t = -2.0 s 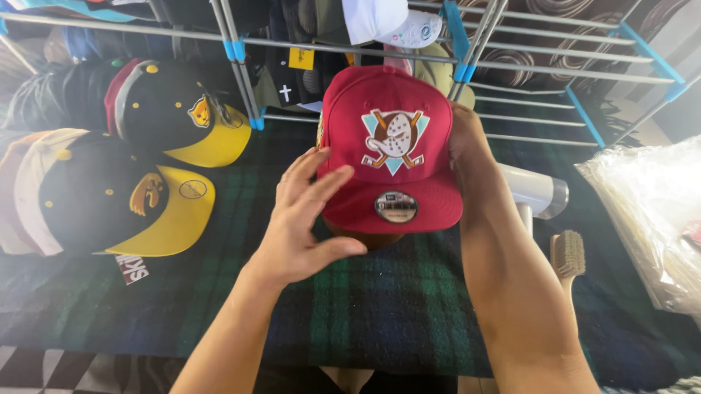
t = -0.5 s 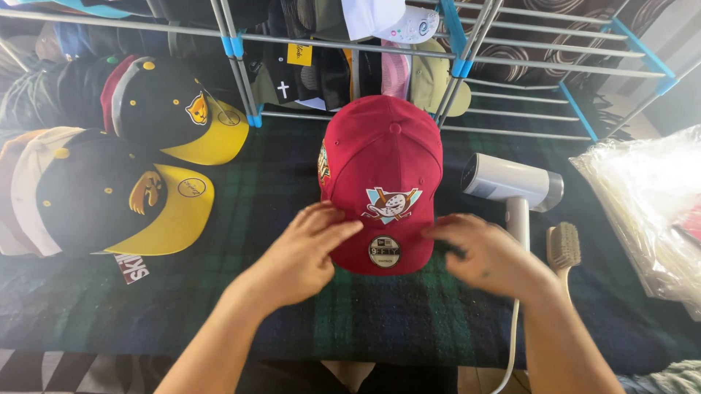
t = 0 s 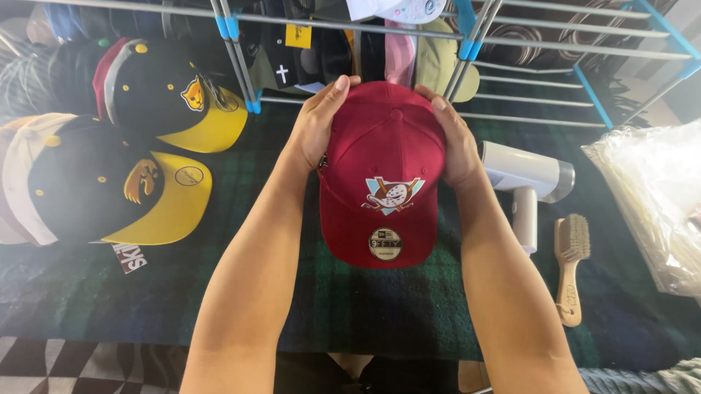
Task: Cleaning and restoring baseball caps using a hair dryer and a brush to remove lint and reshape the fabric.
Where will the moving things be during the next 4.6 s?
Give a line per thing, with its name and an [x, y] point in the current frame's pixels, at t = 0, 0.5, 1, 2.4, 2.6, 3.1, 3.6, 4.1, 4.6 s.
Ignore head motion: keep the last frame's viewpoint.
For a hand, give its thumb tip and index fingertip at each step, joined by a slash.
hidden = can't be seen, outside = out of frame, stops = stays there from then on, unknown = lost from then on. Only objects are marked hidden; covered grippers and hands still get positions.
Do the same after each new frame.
wooden bristle brush: [571, 266] [571, 266] [571, 266] [587, 268] [621, 214] [371, 109] [278, 145] [300, 180] [279, 165]
left hand: [354, 78]/[374, 82] [326, 86]/[355, 114] [322, 114]/[345, 113] [265, 141]/[261, 129] [312, 155]/[309, 149] [372, 159]/[357, 99] [283, 160]/[275, 143] [313, 199]/[294, 169] [286, 177]/[278, 162]
right hand: [428, 98]/[406, 84] [449, 108]/[435, 123] [455, 133]/[444, 128] [571, 241]/[592, 221] [623, 194]/[645, 201] [505, 146]/[517, 103] [445, 141]/[452, 130] [438, 148]/[439, 137] [443, 154]/[440, 143]

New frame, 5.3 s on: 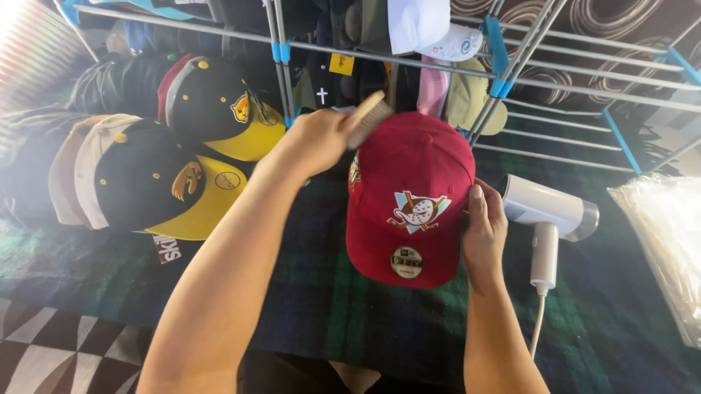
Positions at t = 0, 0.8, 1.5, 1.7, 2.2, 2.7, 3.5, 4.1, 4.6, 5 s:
wooden bristle brush: [361, 118] [319, 204] [355, 241] [442, 201] [415, 192] [494, 259] [484, 250] [480, 262] [422, 248] [413, 269]
left hand: [356, 123]/[348, 133] [320, 224]/[305, 198] [381, 278]/[346, 261] [327, 222]/[316, 201] [315, 180]/[348, 183] [349, 199]/[348, 204] [351, 204]/[353, 209] stops
right hand: [476, 188]/[472, 180] [474, 190]/[468, 182] [382, 314]/[380, 267] [459, 244]/[480, 197] [451, 233]/[440, 203] [512, 296]/[516, 265] [503, 270]/[505, 256] [495, 286]/[502, 281] [454, 258]/[462, 256] [441, 279]/[461, 268]

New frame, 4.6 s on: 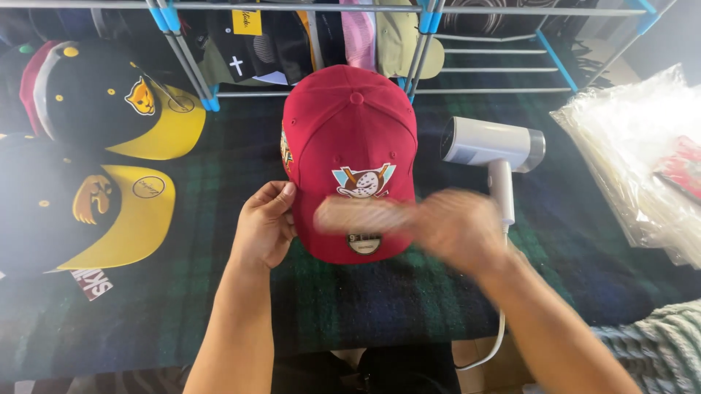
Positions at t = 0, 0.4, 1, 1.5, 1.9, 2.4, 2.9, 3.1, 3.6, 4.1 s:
wooden bristle brush: [375, 217] [370, 241] [458, 124] [434, 174] [424, 96] [443, 90] [437, 162] [400, 121] [424, 99] [430, 135]
left hand: [291, 185]/[295, 192] [292, 185]/[294, 192] [293, 185]/[297, 191] [295, 184]/[299, 190] [293, 185]/[299, 191] [293, 185]/[294, 186] [286, 149]/[289, 130] [281, 152]/[282, 131] [283, 161]/[282, 141] [284, 162]/[284, 141]
right hand: [409, 221]/[417, 216] [401, 244]/[418, 229] [462, 150]/[472, 149] [440, 204]/[427, 211] [455, 112]/[450, 116] [465, 119]/[445, 127] [448, 185]/[437, 188] [429, 153]/[426, 132] [443, 108]/[443, 116] [441, 151]/[426, 161]

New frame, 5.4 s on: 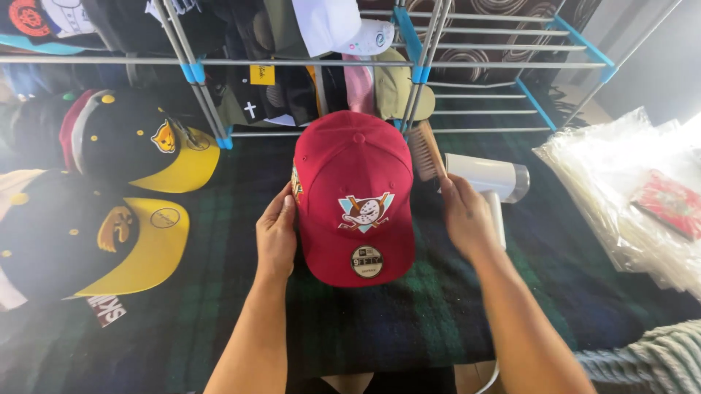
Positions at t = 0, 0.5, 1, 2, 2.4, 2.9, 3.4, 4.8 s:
red baseball cap with duck logo: [354, 197] [354, 199] [354, 197] [359, 194] [359, 184] [367, 187] [357, 192] [357, 190]
wooden bristle brush: [430, 161] [426, 200] [412, 140] [312, 197] [277, 226] [274, 191] [316, 267] [352, 267]
left hand: [296, 195]/[296, 180] [294, 196]/[296, 183] [295, 195]/[291, 176] [284, 198]/[298, 211] [237, 197]/[300, 202] [221, 205]/[279, 200] [234, 193]/[288, 207] [303, 216]/[299, 221]
right hand: [446, 178]/[440, 175] [435, 219]/[429, 215] [430, 154]/[416, 158] [360, 228]/[342, 190] [306, 231]/[296, 216] [303, 198]/[301, 191] [352, 285]/[339, 260] [381, 287]/[373, 261]

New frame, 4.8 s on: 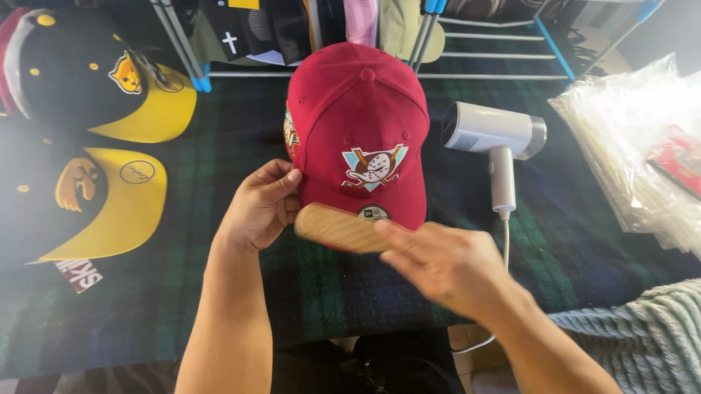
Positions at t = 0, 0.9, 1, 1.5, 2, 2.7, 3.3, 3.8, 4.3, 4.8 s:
wooden bristle brush: [356, 232] [417, 214] [359, 234] [404, 224] [441, 202] [465, 176] [441, 221] [460, 195] [399, 240] [352, 201]
left hand: [297, 172]/[292, 178] [298, 171]/[302, 177] [296, 173]/[298, 177] [296, 172]/[293, 181] [297, 172]/[294, 180] [295, 175]/[298, 179] [296, 171]/[299, 177] [296, 172]/[297, 176] [300, 172]/[292, 180] [256, 147]/[297, 179]
right hand: [389, 254]/[381, 226] [455, 229]/[454, 222] [397, 243]/[395, 233] [435, 229]/[429, 207] [467, 212]/[458, 185] [488, 195]/[491, 186] [460, 240]/[464, 225] [479, 219]/[480, 204] [424, 252]/[423, 228] [380, 222]/[389, 202]

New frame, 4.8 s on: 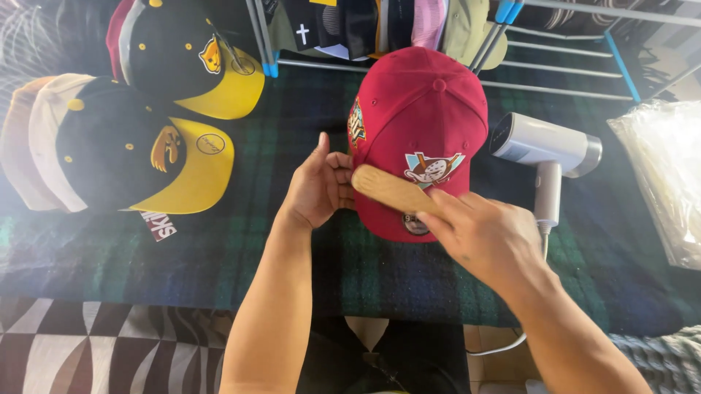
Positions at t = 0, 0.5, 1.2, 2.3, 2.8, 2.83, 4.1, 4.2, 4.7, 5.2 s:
red baseball cap with duck logo: [417, 142] [417, 140] [413, 145] [407, 149] [406, 150] [402, 154] [405, 151] stops
wooden bristle brush: [403, 195] [411, 208] [467, 216] [498, 132] [511, 98] [515, 83] [493, 104] [503, 94] [483, 143] [491, 151]
left hand: [322, 135]/[353, 168] [311, 129]/[354, 168] [344, 155]/[352, 165] [348, 161]/[350, 167] stops
right hand: [428, 218]/[438, 201] [437, 231]/[451, 234] [495, 229]/[503, 225] [510, 153]/[493, 166] [531, 107]/[525, 123] [540, 100]/[527, 119] [512, 135]/[510, 114] [529, 117]/[511, 120] [494, 151]/[476, 170] [497, 181]/[474, 196]

